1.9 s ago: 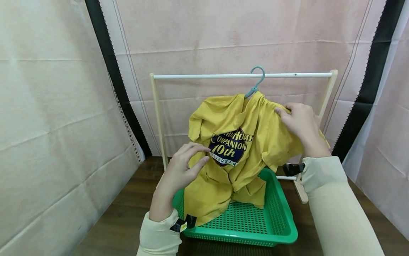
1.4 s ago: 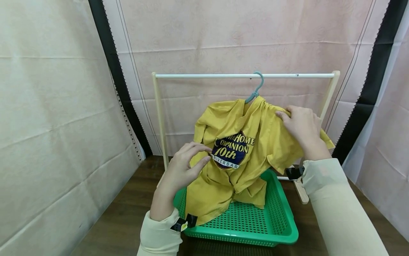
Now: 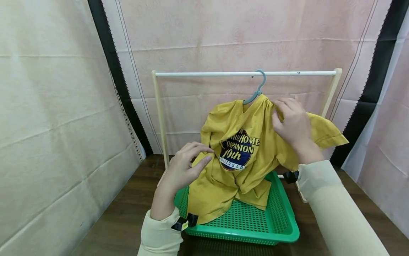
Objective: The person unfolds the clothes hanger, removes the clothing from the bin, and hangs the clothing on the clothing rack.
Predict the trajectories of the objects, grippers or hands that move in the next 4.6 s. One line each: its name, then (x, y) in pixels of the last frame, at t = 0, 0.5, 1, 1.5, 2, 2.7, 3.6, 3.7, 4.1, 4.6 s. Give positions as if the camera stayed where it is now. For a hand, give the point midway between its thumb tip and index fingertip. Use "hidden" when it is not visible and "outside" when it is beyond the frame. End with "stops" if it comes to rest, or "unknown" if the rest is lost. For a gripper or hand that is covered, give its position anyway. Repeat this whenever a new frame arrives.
yellow printed T-shirt: (245, 149) (245, 149) (245, 149) (245, 149) (245, 149) (251, 149) (252, 148) (252, 147) (256, 142) (255, 146)
left hand: (211, 156) (210, 156) (210, 157) (210, 157) (216, 157) (217, 168) (213, 166) (213, 164) (213, 149) (217, 161)
right hand: (273, 106) (263, 112) (258, 119) (253, 133) (245, 155) (249, 169) (262, 173) (264, 171) (274, 158) (254, 167)

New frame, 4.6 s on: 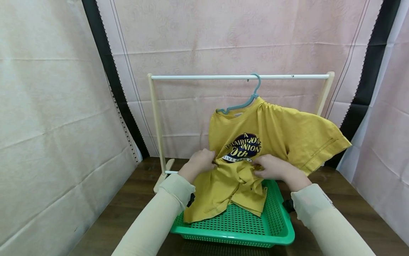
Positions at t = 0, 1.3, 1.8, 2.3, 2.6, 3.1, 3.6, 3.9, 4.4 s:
left hand: (214, 164) (202, 166) (198, 156) (207, 161) (209, 172) (205, 171) (202, 166) (203, 160) (205, 162)
right hand: (250, 169) (255, 167) (264, 154) (255, 163) (251, 172) (254, 172) (258, 168) (259, 159) (261, 158)

